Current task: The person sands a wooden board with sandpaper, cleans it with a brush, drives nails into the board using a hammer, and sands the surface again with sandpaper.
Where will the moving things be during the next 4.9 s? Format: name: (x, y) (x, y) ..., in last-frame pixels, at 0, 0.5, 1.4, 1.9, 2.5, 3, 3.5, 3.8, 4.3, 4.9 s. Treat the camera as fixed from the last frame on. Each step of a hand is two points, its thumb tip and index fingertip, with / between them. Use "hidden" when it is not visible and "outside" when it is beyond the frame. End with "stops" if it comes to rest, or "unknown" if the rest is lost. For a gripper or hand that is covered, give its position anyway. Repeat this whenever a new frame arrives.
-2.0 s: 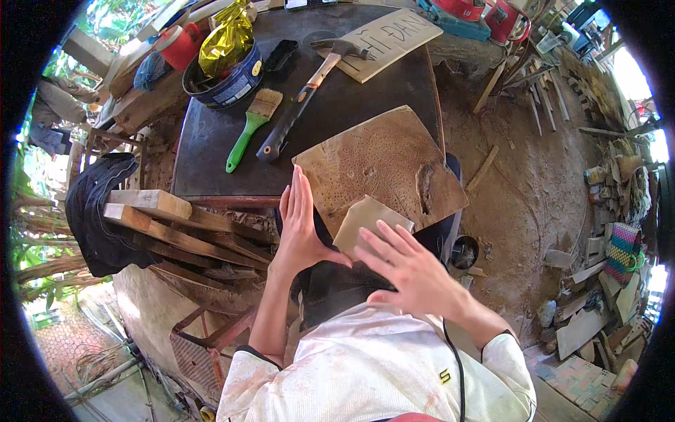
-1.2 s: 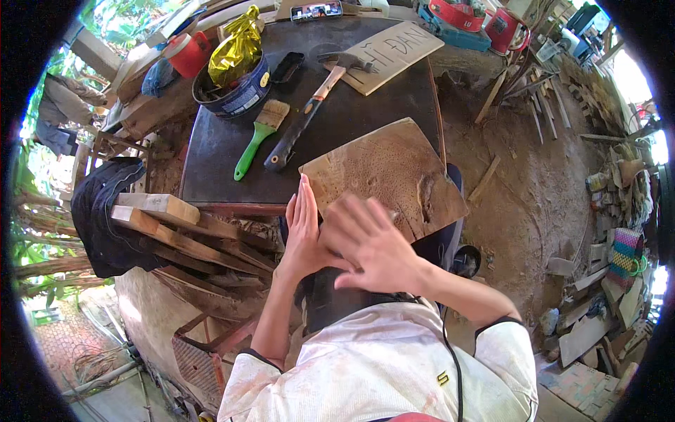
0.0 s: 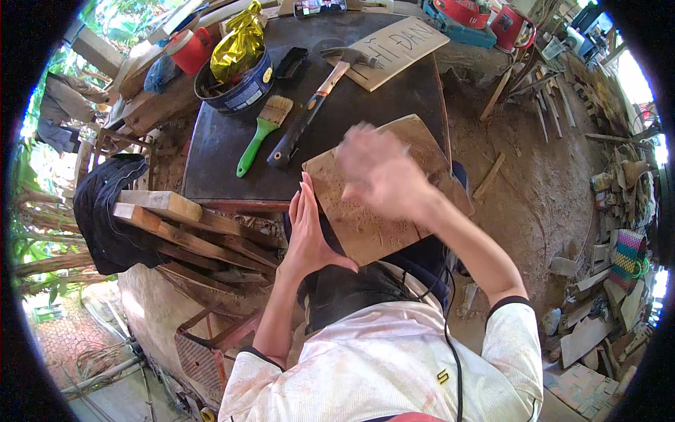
square wooden board: (384, 187) (384, 187) (366, 190) (354, 193) (348, 194) (343, 194) (343, 196) (344, 196) (342, 196) (222, 229)
piece of sandpaper: (364, 154) (368, 182) (382, 223) (389, 210) (364, 202) (392, 178) (338, 155) (318, 167) (302, 169) (210, 236)
left hand: (357, 271)/(300, 180) (354, 270)/(300, 180) (340, 275)/(285, 183) (331, 278)/(276, 188) unknown
right hand: (346, 191)/(346, 142) (353, 205)/(355, 156) (363, 261)/(371, 205) (353, 260)/(370, 204) (332, 266)/(335, 211) (362, 225)/(373, 179) (316, 201)/(320, 156) (299, 214)/(304, 163) (288, 210)/(289, 161) (209, 266)/(206, 225)

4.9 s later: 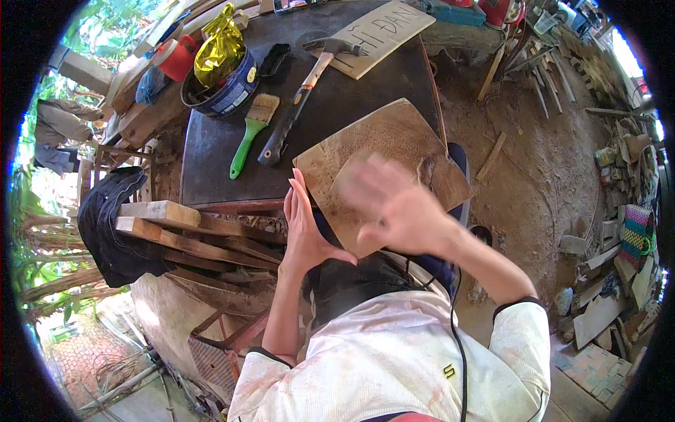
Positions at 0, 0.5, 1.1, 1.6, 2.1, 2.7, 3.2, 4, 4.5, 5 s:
square wooden board: (380, 174) (362, 181) (346, 187) (326, 194) (308, 201) (297, 205) (295, 168) (255, 237) (249, 245) (242, 239)
piece of sandpaper: (364, 184) (375, 219) (389, 201) (317, 176) (304, 242) (314, 235) (370, 243) (306, 268) (296, 283) (303, 270)
left hand: (357, 264)/(288, 177) (337, 269)/(269, 184) (324, 272)/(257, 191) unknown
right hand: (362, 225)/(355, 170) (369, 264)/(372, 212) (364, 253)/(384, 199) (311, 203)/(315, 157) (318, 282)/(289, 251) (335, 249)/(304, 236) (332, 237)/(351, 211) (285, 263)/(300, 246) (291, 269)/(295, 259) (313, 259)/(307, 259)

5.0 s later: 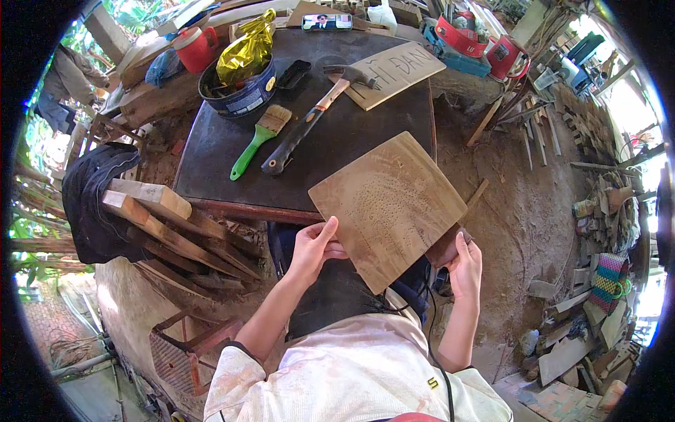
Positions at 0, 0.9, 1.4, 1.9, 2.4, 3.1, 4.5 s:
piece of sandpaper: (447, 246) (404, 174) (355, 168) (341, 185) (377, 164) (376, 165) (414, 181)
left hand: (332, 219)/(342, 228) (323, 219)/(333, 228) (322, 221)/(332, 231) (318, 221)/(329, 230) stops
right hand: (463, 234)/(453, 235) (361, 210)/(375, 169) (337, 211)/(340, 163) (332, 219)/(332, 174) (337, 215)/(350, 168) (343, 195)/(362, 149) (377, 206)/(392, 163)

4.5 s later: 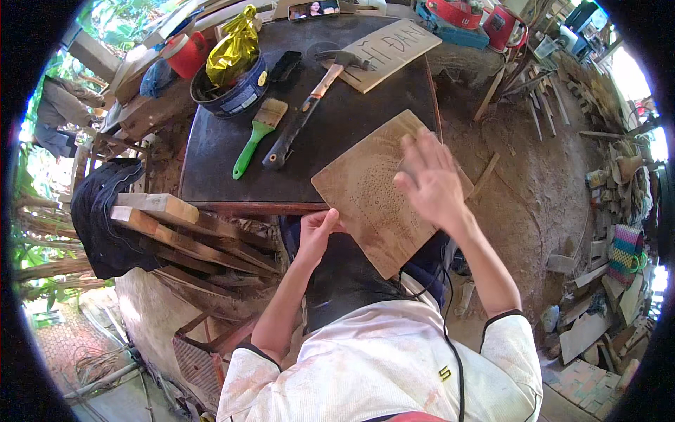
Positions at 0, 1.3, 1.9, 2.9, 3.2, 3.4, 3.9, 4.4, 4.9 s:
square wooden board: (392, 191) (393, 188) (390, 192) (393, 188) (381, 189) (380, 190) (366, 193) stops
piece of sandpaper: (426, 160) (396, 213) (360, 176) (349, 210) (348, 201) (344, 203) (236, 149) (204, 144) (204, 144)
left hand: (332, 209)/(342, 221) (329, 207)/(345, 222) (327, 206)/(340, 222) (329, 208)/(343, 222) (330, 215)/(334, 229) (323, 215)/(323, 230) (224, 171)/(236, 174) (238, 176)/(219, 168) (270, 161)/(252, 149)
right hand: (391, 189)/(402, 144) (369, 248)/(372, 198) (339, 207)/(338, 160) (336, 216)/(329, 165) (366, 195)/(369, 151) (361, 193)/(364, 156) (366, 190)/(360, 167) (361, 192)/(358, 168) (359, 192)/(357, 171)

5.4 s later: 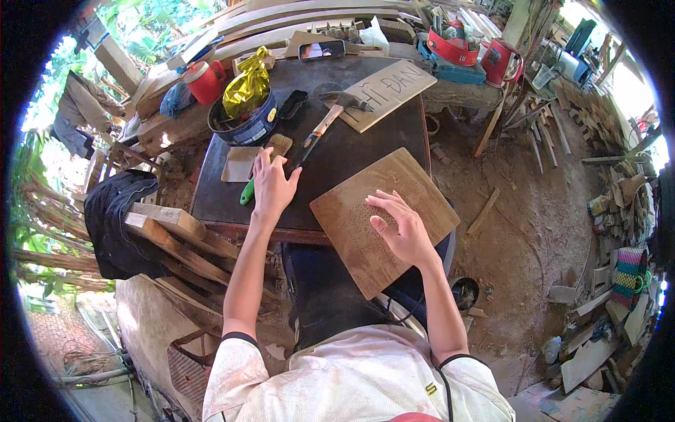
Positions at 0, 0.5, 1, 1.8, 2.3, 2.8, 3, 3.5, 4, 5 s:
claw hammer with black grip: (312, 139) (306, 133) (333, 161) (426, 225) (410, 229) (410, 234) (409, 234) (405, 235) (404, 233) (443, 199)
small metal nail: hidden hidden (285, 177) (285, 177) (309, 181) (335, 185) (336, 191) (338, 190) (336, 193) hidden
left hand: (297, 170)/(282, 161) (295, 156)/(275, 158) (308, 208)/(304, 222) (301, 189)/(295, 191) (285, 174)/(278, 179) (332, 189)/(334, 182) (334, 198)/(334, 190) (331, 200)/(336, 192) (331, 202)/(336, 193) (331, 201)/(331, 177)

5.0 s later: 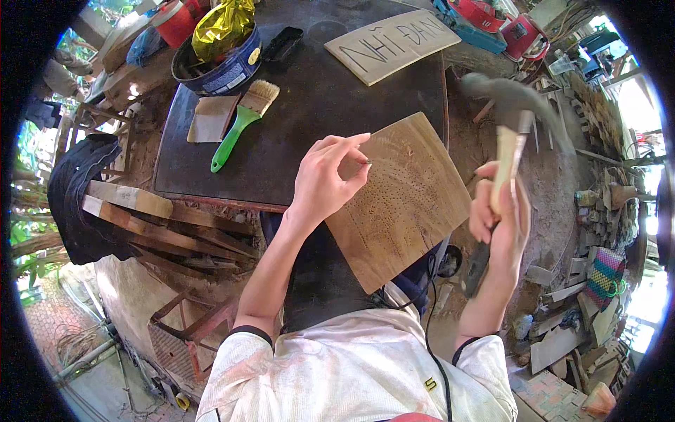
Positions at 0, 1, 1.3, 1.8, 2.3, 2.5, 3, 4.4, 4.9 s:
claw hammer with black grip: (500, 190) (419, 223) (415, 217) (401, 217) (395, 218) (396, 217) (392, 217) hidden (380, 219)
left hand: (364, 166)/(370, 138) (340, 181)/(289, 123) outside outside outside outside outside outside (244, 271)/(258, 264)
right hand: (515, 179)/(476, 167) (419, 216)/(396, 198) (414, 199)/(393, 185) (399, 199)/(380, 185) (395, 199)/(375, 186) stops

